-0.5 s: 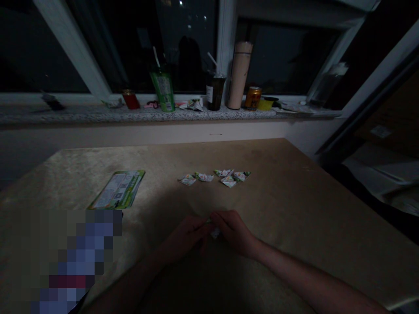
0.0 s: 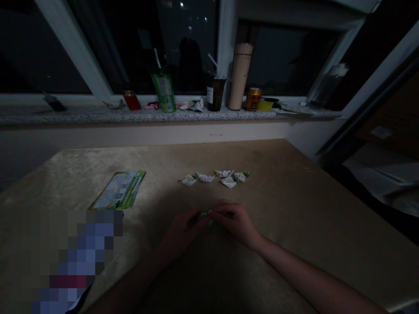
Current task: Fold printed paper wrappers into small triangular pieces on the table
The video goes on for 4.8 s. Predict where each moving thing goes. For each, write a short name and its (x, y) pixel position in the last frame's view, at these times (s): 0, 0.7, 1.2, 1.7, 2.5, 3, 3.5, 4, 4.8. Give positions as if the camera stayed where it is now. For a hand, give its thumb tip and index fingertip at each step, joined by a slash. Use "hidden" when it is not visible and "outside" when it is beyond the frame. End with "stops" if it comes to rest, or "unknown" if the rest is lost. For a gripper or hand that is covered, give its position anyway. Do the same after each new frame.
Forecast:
small folded paper wrapper boat: (207, 215) (210, 216) (209, 218) (209, 216) (211, 211) (209, 208) (210, 205) (210, 202) (209, 212)
left hand: (209, 219)/(209, 220) (208, 217)/(212, 216) (206, 214)/(209, 217) (206, 212)/(209, 216) (204, 211)/(205, 209) (199, 208)/(198, 211) (198, 204)/(196, 211) (198, 202)/(198, 207) (206, 212)/(206, 217)
right hand: (209, 214)/(209, 220) (208, 219)/(211, 223) (209, 216)/(212, 221) (210, 213)/(213, 218) (215, 208)/(215, 210) (218, 203)/(218, 205) (221, 200)/(225, 209) (223, 197)/(224, 206) (210, 217)/(217, 221)

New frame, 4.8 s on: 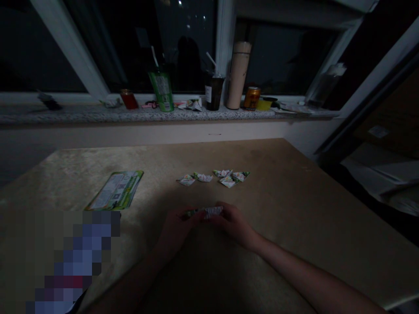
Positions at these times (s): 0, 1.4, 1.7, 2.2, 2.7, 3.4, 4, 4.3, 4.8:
left hand: (205, 212)/(205, 217) (205, 217)/(208, 224) (197, 208)/(202, 215) (199, 210)/(202, 215) (194, 205)/(205, 205) (202, 212)/(206, 205) (196, 203)/(202, 206) stops
right hand: (209, 217)/(215, 221) (211, 215)/(211, 229) (219, 204)/(213, 203) (226, 193)/(213, 209) (226, 195)/(215, 209) (217, 209)/(211, 207) (221, 201)/(212, 206) (223, 197)/(213, 207) (223, 195)/(215, 206)

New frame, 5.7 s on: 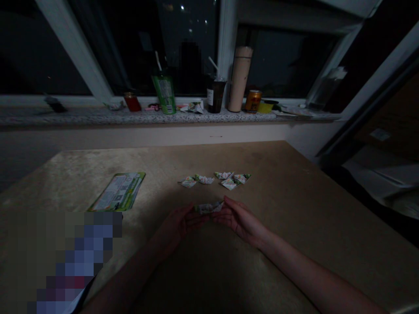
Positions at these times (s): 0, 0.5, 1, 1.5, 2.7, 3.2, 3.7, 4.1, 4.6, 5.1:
small folded paper wrapper boat: (209, 208) (211, 210) (210, 209) (205, 202) (211, 186) (211, 186) (211, 187) (210, 191) stops
left hand: (194, 206)/(202, 208) (197, 205)/(206, 206) (201, 210)/(205, 205) (196, 205)/(197, 197) (206, 195)/(206, 184) (204, 196)/(205, 186) (202, 197)/(203, 186) (198, 204)/(202, 193) (180, 209)/(186, 204) (159, 208)/(164, 205)
right hand: (225, 198)/(218, 208) (227, 197)/(220, 203) (217, 210)/(215, 204) (214, 204)/(215, 199) (220, 187)/(220, 184) (220, 188)/(219, 182) (219, 187)/(219, 182) (211, 191)/(210, 189) (196, 196)/(192, 192) (173, 198)/(170, 196)

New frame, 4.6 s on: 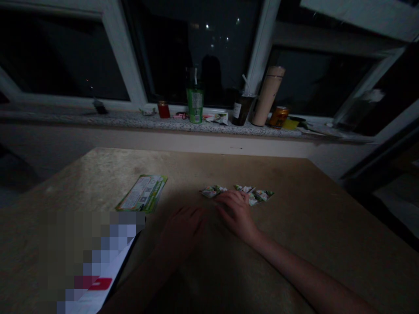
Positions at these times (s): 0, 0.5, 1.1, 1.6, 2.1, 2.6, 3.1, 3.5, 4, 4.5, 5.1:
green and white printed wrapper sheet: (143, 193) (143, 193) (143, 193) (147, 196) (146, 196) (146, 196) (148, 198) (170, 208) (195, 219) (219, 235) (230, 246)
left hand: (202, 218)/(207, 213) (182, 213)/(186, 211) (155, 212)/(160, 202) (146, 216)/(145, 202) (142, 217)/(144, 202) (142, 211)/(147, 215) (150, 213)/(157, 212) (172, 230)/(178, 216) (192, 244)/(200, 225) (211, 265)/(222, 242) (207, 267)/(229, 257)
right hand: (219, 206)/(215, 202) (196, 206)/(193, 203) (173, 207)/(167, 206) (152, 217)/(146, 200) (151, 211)/(144, 210) (151, 214)/(147, 204) (169, 208)/(156, 204) (187, 221)/(173, 219) (213, 232)/(199, 227) (237, 253)/(224, 245) (249, 283)/(237, 259)

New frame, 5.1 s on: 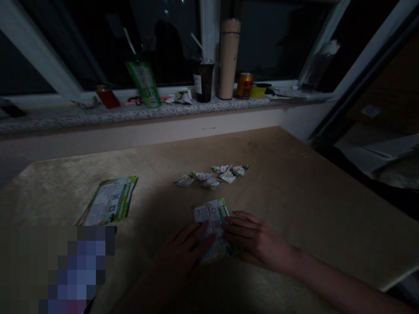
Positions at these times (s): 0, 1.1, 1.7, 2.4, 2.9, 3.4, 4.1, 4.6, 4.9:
green and white printed wrapper sheet: (214, 229) (211, 220) (211, 219) stops
left hand: (195, 255)/(215, 239) (198, 256)/(211, 230) (206, 261)/(210, 230) (206, 261)/(213, 231) (207, 261)/(212, 230) (208, 264)/(211, 231) (214, 278)/(213, 231) (219, 273)/(215, 234) (221, 278)/(214, 234)
right hand: (235, 257)/(222, 240) (221, 209)/(220, 215) (217, 212)/(211, 209) (215, 212)/(211, 211) (215, 211)/(212, 210) (215, 211)/(212, 210) (229, 273)/(215, 227) (227, 285)/(215, 226) (230, 292)/(215, 230)

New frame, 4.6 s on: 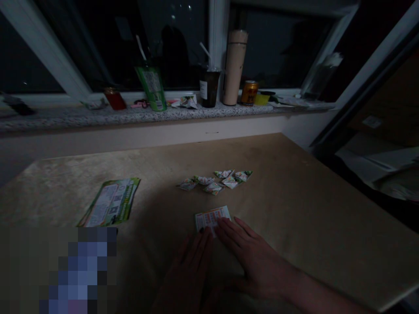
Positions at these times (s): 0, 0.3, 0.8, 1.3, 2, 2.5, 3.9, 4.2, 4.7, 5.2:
left hand: (220, 280)/(217, 239) (222, 285)/(216, 239) (221, 283)/(218, 242) (218, 285)/(220, 246) (226, 290)/(222, 239) (225, 291)/(221, 241) (219, 278)/(222, 237) (217, 269)/(221, 233) (215, 256)/(215, 231) (209, 247)/(212, 231)
right hand: (227, 293)/(216, 231) (231, 300)/(217, 235) (227, 293)/(214, 239) (229, 282)/(216, 237) (234, 273)/(221, 234) (237, 267)/(228, 230) (237, 272)/(227, 232) (238, 279)/(224, 238) (238, 293)/(218, 250) (229, 259)/(214, 232)

